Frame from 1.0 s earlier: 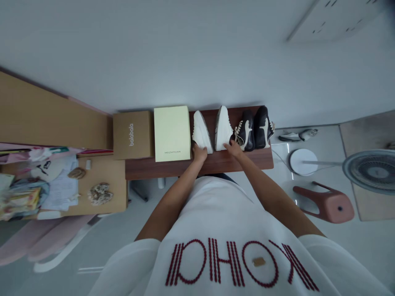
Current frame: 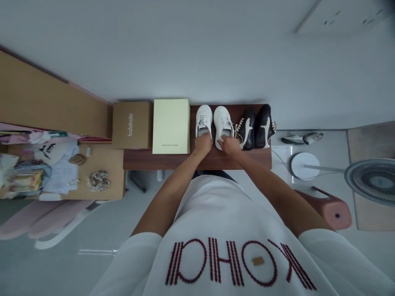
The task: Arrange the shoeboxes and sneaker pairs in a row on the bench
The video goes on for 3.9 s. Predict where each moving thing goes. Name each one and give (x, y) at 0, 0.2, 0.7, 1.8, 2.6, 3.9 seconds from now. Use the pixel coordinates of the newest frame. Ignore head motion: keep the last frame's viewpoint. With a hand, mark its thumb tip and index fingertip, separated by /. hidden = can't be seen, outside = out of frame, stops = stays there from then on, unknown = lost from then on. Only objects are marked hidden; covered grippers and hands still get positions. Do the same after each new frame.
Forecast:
black sneaker with cream laces: (245, 130) (245, 130) (245, 130) (245, 129) (247, 121) (250, 123)
left hand: (211, 140)/(210, 137) (210, 137)/(212, 137) (210, 137)/(213, 137) (240, 150)/(241, 147) (247, 142)/(247, 141) (245, 140)/(246, 135)
right hand: (219, 141)/(222, 142) (217, 140)/(220, 141) (218, 140)/(217, 142) (258, 143)/(263, 144) (262, 141)/(263, 140) (262, 137)/(261, 135)

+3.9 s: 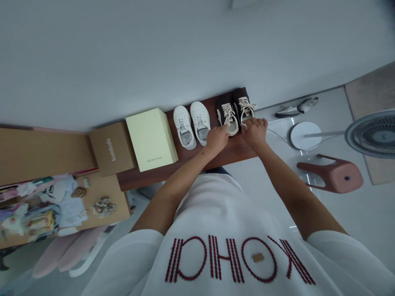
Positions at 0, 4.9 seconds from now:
left hand: (227, 135)/(227, 129) (236, 138)/(236, 130)

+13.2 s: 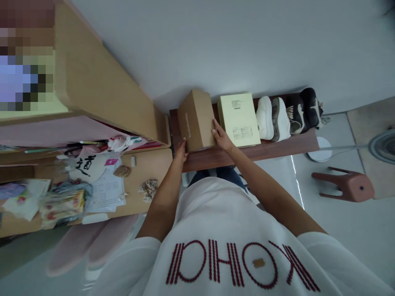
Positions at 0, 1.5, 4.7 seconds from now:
pale green shoebox: (239, 120) (239, 120) (244, 113)
right hand: (209, 127)/(211, 118) (208, 132)/(214, 124) (258, 125)/(254, 117)

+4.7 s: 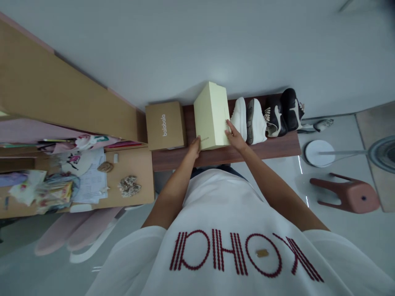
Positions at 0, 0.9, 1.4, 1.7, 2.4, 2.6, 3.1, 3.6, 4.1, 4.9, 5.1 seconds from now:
pale green shoebox: (212, 116) (205, 122) (204, 123) (203, 123) stops
white sneaker: (239, 118) (239, 118) (239, 118) (239, 118) (237, 120) (236, 120) (238, 120) (232, 118) (228, 118) stops
white sneaker: (256, 122) (256, 122) (256, 122) (256, 122) (254, 121) (254, 121) (255, 120) (251, 116) (245, 116) (249, 116) (249, 116)
right hand: (222, 128)/(224, 120) (217, 134)/(216, 133) (216, 135)/(215, 133) (215, 134)/(216, 131) (259, 134)/(261, 130) (253, 140)/(255, 135) (252, 140)/(253, 137) (250, 137)/(251, 136) (244, 136)/(242, 134) (285, 125)/(282, 122) (289, 126)/(296, 122)

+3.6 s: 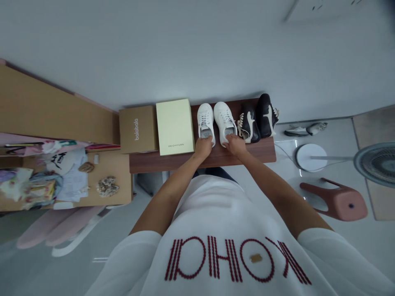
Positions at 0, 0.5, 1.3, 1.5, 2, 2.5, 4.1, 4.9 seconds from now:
white sneaker: (225, 123) (221, 121) (222, 123) (222, 123) (222, 123) (222, 123) (220, 122) (230, 139)
black sneaker with cream laces: (249, 124) (249, 124) (249, 124) (248, 123) (248, 120) (242, 117) stops
left hand: (214, 145)/(214, 142) (210, 143)/(212, 142) (235, 145)/(237, 136) (245, 145)/(245, 137) (249, 141)/(248, 140) (247, 137)/(247, 135) (210, 142)/(209, 141) (209, 137)/(206, 129)
right hand: (224, 144)/(225, 142) (218, 142)/(218, 140) (257, 133)/(256, 130) (265, 133)/(274, 129) (262, 135)/(265, 133) (260, 137)/(261, 134) (216, 144)/(215, 142) (231, 150)/(235, 156)

